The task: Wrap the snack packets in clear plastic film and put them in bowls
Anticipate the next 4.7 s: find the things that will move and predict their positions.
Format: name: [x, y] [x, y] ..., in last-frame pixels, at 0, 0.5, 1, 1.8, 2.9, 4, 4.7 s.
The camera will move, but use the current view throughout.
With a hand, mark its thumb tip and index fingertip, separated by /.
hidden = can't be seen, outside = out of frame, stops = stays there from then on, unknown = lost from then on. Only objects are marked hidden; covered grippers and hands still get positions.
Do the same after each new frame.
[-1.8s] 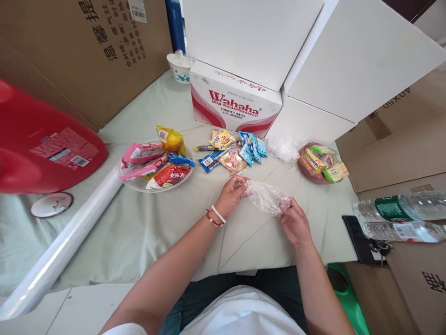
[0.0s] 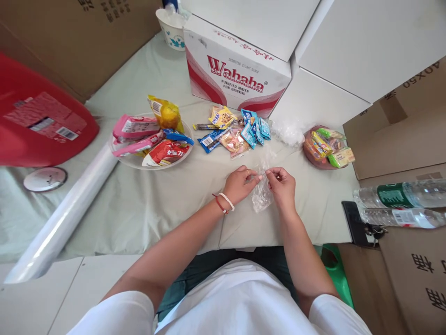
clear plastic film sheet: [263, 189] [260, 184] [262, 183] [261, 186] [276, 175] [270, 181] [263, 184]
left hand: [262, 178]/[259, 177] [262, 176]/[255, 175] [256, 166]/[249, 168] [258, 167]/[258, 175] [250, 177]/[249, 177] [244, 175]/[250, 170] [251, 168]/[237, 152]
right hand: [266, 170]/[267, 173] [275, 172]/[275, 174] [274, 177]/[274, 176] [278, 181]/[269, 173] [299, 186]/[301, 185] [295, 174]/[294, 173] [285, 187]/[282, 188]

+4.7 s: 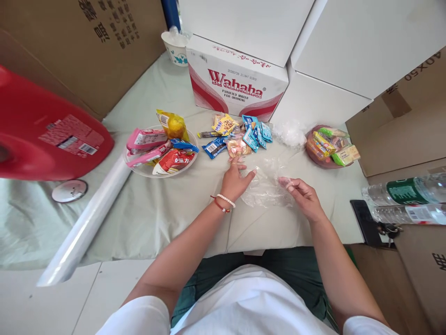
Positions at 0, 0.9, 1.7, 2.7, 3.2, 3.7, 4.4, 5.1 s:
clear plastic film sheet: [268, 186] [267, 185] [282, 182] [279, 182] [273, 187] [278, 191] [263, 195] [263, 195]
left hand: [255, 171]/[241, 156] [234, 165]/[235, 161] [254, 181]/[258, 169] [241, 197]/[242, 196] [246, 211]/[240, 199] [245, 207]/[249, 208] [209, 197]/[210, 199] [229, 197]/[213, 190]
right hand: [289, 188]/[287, 189] [297, 177]/[297, 182] [318, 163]/[321, 166] [300, 210]/[294, 208] [297, 212]/[290, 211] [297, 199]/[290, 198] [252, 197]/[248, 185] [252, 198]/[247, 186]

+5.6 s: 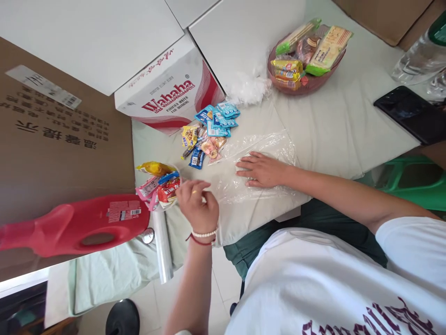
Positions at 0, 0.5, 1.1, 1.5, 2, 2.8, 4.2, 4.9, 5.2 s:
clear plastic film sheet: [255, 168] [259, 164] [259, 166] [259, 167] [258, 171] [257, 173] [256, 180] stops
left hand: [208, 190]/[212, 183] [231, 164]/[227, 168] [234, 172]/[233, 158] [246, 196]/[233, 164] [246, 197]/[234, 163] [245, 195]/[234, 161] [243, 172]/[235, 159] stops
right hand: [247, 184]/[237, 175] [247, 185]/[238, 176] [248, 184]/[239, 179] [255, 178]/[246, 175] [299, 216]/[274, 211] [257, 218]/[249, 215] [249, 154]/[253, 148] [268, 121]/[271, 117] [269, 159]/[258, 147]

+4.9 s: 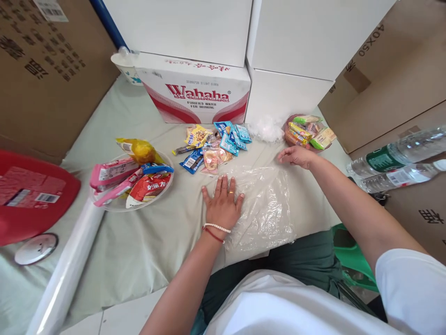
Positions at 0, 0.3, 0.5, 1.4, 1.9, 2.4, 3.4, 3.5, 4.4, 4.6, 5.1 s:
clear plastic film sheet: [258, 207] [258, 210] [257, 212] [249, 210] stops
small pink snack packet: [215, 158] [215, 158] [215, 158] [225, 148] [228, 155] [298, 171] [311, 173] [288, 177] [257, 195] [246, 198] [248, 200]
left hand: [241, 195]/[234, 179] [240, 194]/[233, 178] [239, 194]/[233, 179] [238, 195]/[233, 179] [238, 195]/[233, 179] [238, 194]/[233, 179] [238, 192]/[233, 176] [236, 191]/[232, 176] [234, 190]/[231, 176] [231, 187]/[226, 174] [220, 186]/[217, 173]
right hand: [278, 161]/[279, 160] [271, 192]/[263, 178] [279, 190]/[272, 179] [223, 152]/[230, 152] [224, 156]/[230, 156] [296, 176]/[301, 168] [307, 177]/[315, 175] [286, 187]/[291, 182] [260, 202]/[253, 186] [252, 207]/[243, 188] [256, 214]/[249, 190]

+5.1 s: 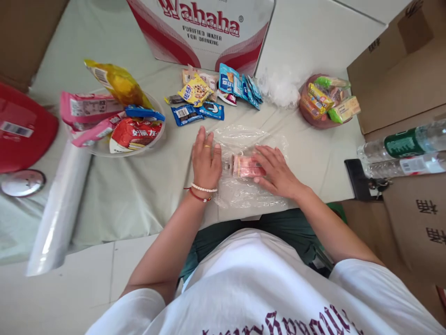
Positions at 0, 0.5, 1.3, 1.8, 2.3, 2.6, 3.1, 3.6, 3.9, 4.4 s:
clear plastic film sheet: [247, 170] [248, 173] [252, 160] [250, 159] [240, 165] [244, 169] [251, 168] [257, 167] [255, 167] [252, 166]
left hand: [218, 146]/[215, 132] [220, 208]/[221, 189] [209, 168]/[196, 145] [229, 185]/[240, 169] [241, 173]/[247, 172] [206, 163]/[211, 161] [232, 167]/[225, 167] [251, 179]/[249, 161] [249, 179]/[254, 162] [250, 179]/[258, 163]
right hand: [253, 180]/[249, 156] [278, 205]/[271, 202] [280, 161]/[278, 165] [266, 137]/[266, 130] [250, 165]/[239, 160] [257, 178]/[241, 173] [253, 177]/[238, 173] [285, 183]/[276, 179] [275, 161]/[273, 167] [268, 158]/[266, 160]

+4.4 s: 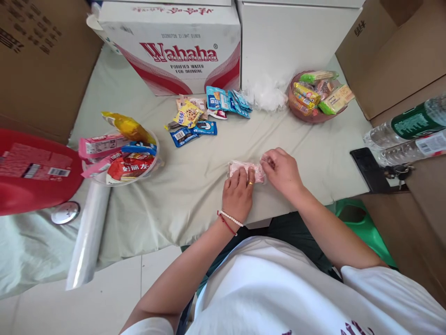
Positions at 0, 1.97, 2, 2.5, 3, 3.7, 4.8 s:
clear plastic film sheet: [247, 172] [325, 80] stops
small pink snack packet: [247, 172] [325, 80] stops
left hand: [248, 186]/[254, 169] [191, 215]/[190, 210] [190, 215]/[190, 210] [216, 177]/[228, 178] [212, 142]/[227, 146] [227, 150]/[224, 150] [221, 153]/[217, 145]
right hand: [261, 162]/[260, 164] [325, 75]/[336, 67] [327, 75]/[336, 68] [254, 91]/[252, 93] unknown

